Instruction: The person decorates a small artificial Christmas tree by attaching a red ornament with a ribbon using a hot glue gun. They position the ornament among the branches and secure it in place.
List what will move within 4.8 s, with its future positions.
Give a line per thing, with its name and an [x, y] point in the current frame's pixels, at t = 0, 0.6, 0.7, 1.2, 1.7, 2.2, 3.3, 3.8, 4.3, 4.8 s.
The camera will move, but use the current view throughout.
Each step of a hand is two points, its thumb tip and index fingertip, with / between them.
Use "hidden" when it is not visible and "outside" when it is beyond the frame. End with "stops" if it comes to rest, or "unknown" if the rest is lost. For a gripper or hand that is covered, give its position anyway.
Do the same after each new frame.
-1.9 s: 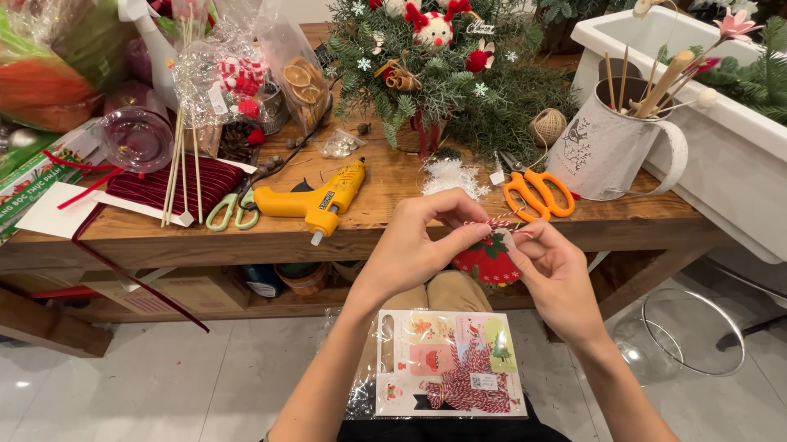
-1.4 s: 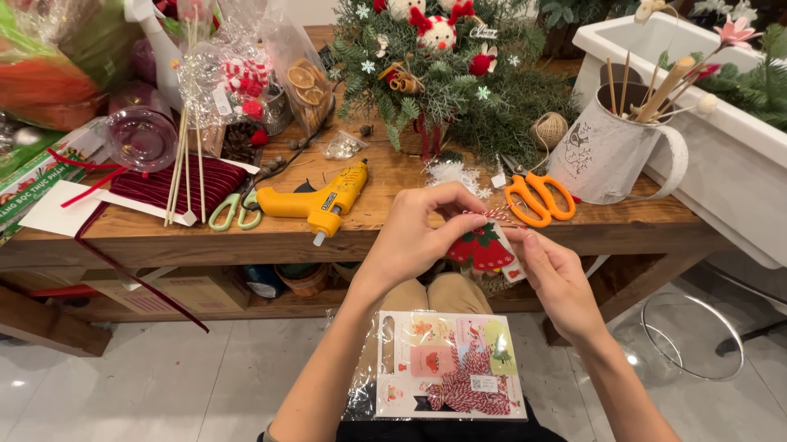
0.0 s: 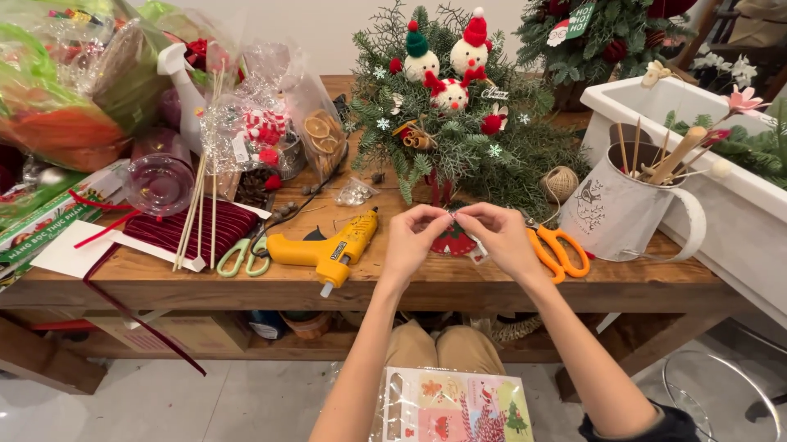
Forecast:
red bell ornament with striped twine: [453, 239] [422, 212] [424, 210] [413, 213] [418, 188] stops
narrow white paper gift tag: [476, 248] [440, 220] [442, 218] [433, 213] [432, 194] [429, 196] [437, 186] [440, 182] [432, 187] [431, 194]
left hand: [453, 220]/[452, 213] [418, 187]/[417, 184] [416, 181]/[415, 181] [400, 196]/[404, 189] [397, 172]/[400, 163] [378, 167]/[380, 162] [397, 174]/[395, 171] [400, 172]/[397, 174] [394, 173]/[398, 174] [394, 170]/[393, 171]
right hand: [456, 217]/[451, 209] [461, 199]/[440, 173] [461, 198]/[443, 174] [476, 203]/[445, 196] [471, 227]/[446, 219] [534, 239]/[522, 228] [449, 188]/[442, 197] [447, 182]/[441, 189] [440, 188]/[433, 198] [439, 212]/[449, 202]

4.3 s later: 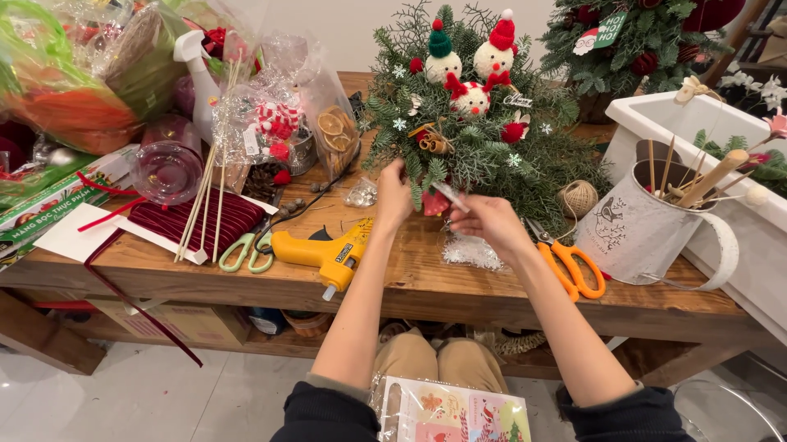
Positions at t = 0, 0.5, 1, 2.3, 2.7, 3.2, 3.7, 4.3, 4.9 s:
red bell ornament with striped twine: [434, 203] [435, 198] [435, 198] [441, 214] [436, 213] [438, 205] [437, 194] [441, 196] [453, 244]
narrow white paper gift tag: [450, 195] [448, 202] [449, 199] [447, 218] [440, 214] [432, 208] [424, 200] [429, 202] [469, 246]
left hand: [412, 178]/[416, 179] [411, 175]/[410, 176] [419, 171]/[415, 172] [447, 192]/[445, 188] [422, 195]/[427, 184] [417, 189]/[423, 181] [408, 178]/[415, 166] [408, 184]/[414, 170] [455, 212]/[453, 207]
right hand: [460, 197]/[452, 207] [458, 222]/[468, 212] [534, 244]/[532, 236] [457, 207]/[459, 194] [441, 224]/[454, 197] [447, 229]/[459, 201] [523, 249]/[525, 228] [550, 264]/[553, 251] [475, 263]/[482, 236]

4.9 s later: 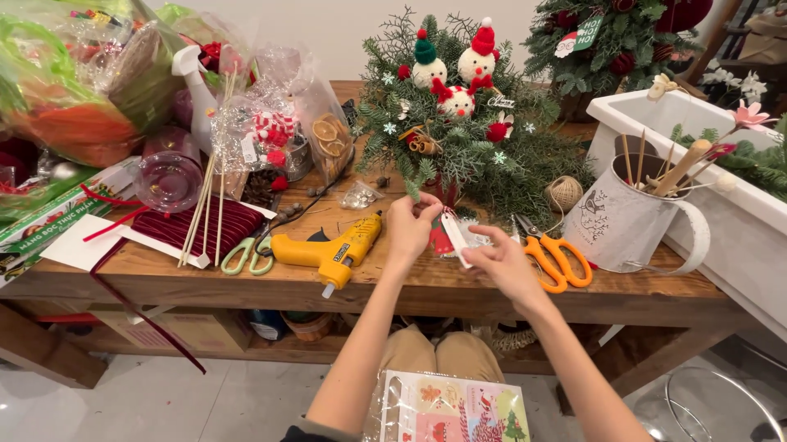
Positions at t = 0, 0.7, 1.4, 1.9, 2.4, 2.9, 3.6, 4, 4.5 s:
red bell ornament with striped twine: [441, 238] [446, 252] [453, 238] [422, 218] [426, 209] [412, 203] [418, 211] [429, 223] [419, 224]
narrow white paper gift tag: [456, 239] [483, 240] [471, 256] [440, 219] [439, 204] [429, 195] [436, 202] [441, 207] hidden
left hand: [442, 207]/[441, 203] [458, 225]/[460, 218] [451, 208]/[451, 204] [415, 194]/[416, 192] [411, 192]/[415, 188] [397, 178]/[401, 172] [411, 185]/[413, 179] [426, 206]/[427, 199] [418, 204]/[419, 199]
right hand: [462, 255]/[469, 230] [501, 241]/[495, 230] [452, 267]/[457, 243] [470, 238]/[471, 220] [423, 225]/[436, 200] [422, 199]/[423, 199] [429, 194]/[424, 190] [433, 210]/[429, 203] [422, 216]/[418, 205]

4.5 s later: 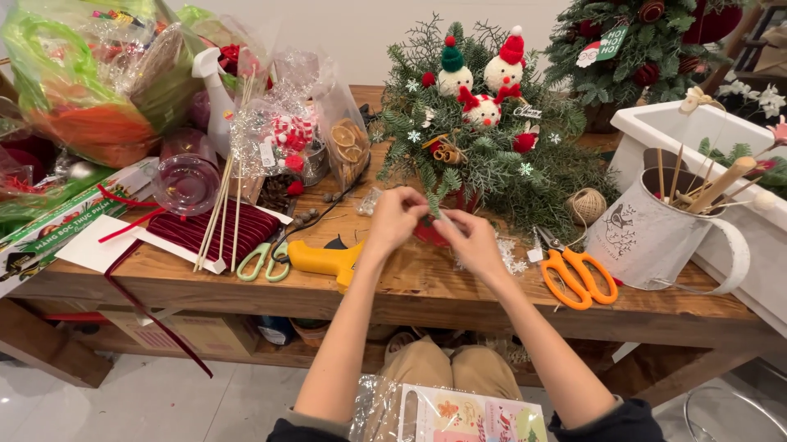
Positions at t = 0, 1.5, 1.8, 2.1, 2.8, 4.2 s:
red bell ornament with striped twine: [430, 232] [433, 205] [441, 202] [449, 202] [443, 219] [450, 212]
left hand: [429, 212]/[431, 206] [423, 185]/[426, 180] [433, 180]/[435, 176] [440, 177]/[438, 184] [436, 195]/[435, 202] [437, 183]/[437, 190]
right hand: [434, 224]/[430, 212] [453, 225]/[446, 215] [456, 216]/[449, 203] [455, 206]/[456, 192] [461, 203]/[459, 186] [462, 202]/[457, 189]

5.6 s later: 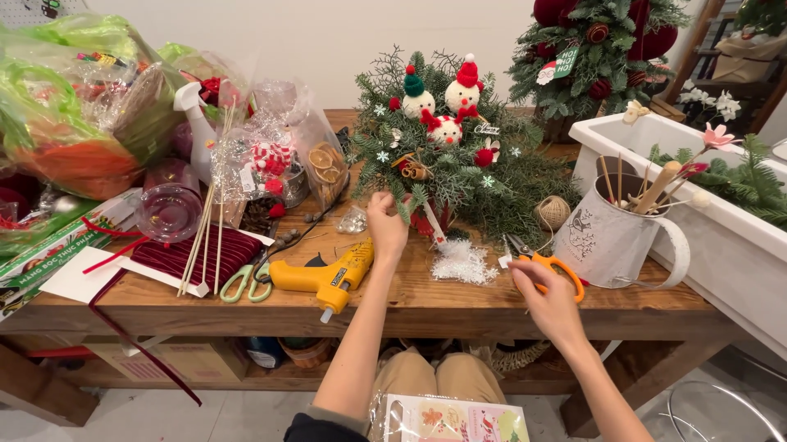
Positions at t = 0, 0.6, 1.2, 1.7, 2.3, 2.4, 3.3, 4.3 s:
red bell ornament with striped twine: [421, 222] [421, 237] [426, 244] [420, 237] [424, 225] [425, 221] [447, 298] outside
narrow white paper gift tag: [434, 222] [430, 220] [434, 223] [434, 222] [434, 208] [436, 205] [486, 302] outside
left hand: [410, 202]/[407, 204] [430, 215]/[426, 212] [421, 235]/[416, 227] [412, 228]/[407, 224] [402, 222]/[402, 217] [401, 217]/[402, 213] [432, 296]/[431, 284] [450, 439]/[454, 441]
right hand: [513, 272]/[504, 263] [417, 225]/[413, 215] [430, 227]/[426, 221] [424, 227]/[420, 219] [433, 208]/[434, 208] [437, 206]/[436, 205] [466, 288]/[456, 282] outside/[464, 436]

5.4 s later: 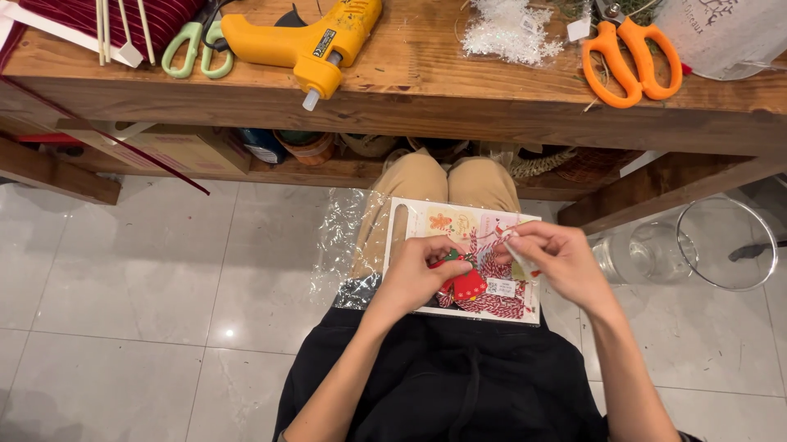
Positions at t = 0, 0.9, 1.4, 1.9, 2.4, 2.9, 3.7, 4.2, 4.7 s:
red bell ornament with striped twine: [461, 280] [437, 258] [462, 276] [460, 276] [455, 280] [465, 288] [457, 301] stops
narrow white paper gift tag: [519, 257] [589, 7] stops
left hand: [471, 272]/[466, 261] [435, 237]/[437, 225] [465, 252]/[461, 250] [458, 248]/[456, 240] [465, 253]/[463, 250] [469, 271]/[466, 261] [467, 245]/[458, 229] [466, 260]/[468, 233] [462, 254]/[472, 254]
right hand: [505, 242]/[494, 237] [511, 143]/[509, 156] [461, 247]/[455, 234] [474, 241]/[467, 255] [474, 255]/[461, 261] [468, 248]/[463, 242] [467, 261]/[463, 257] [468, 265]/[465, 268] [476, 252]/[476, 248]

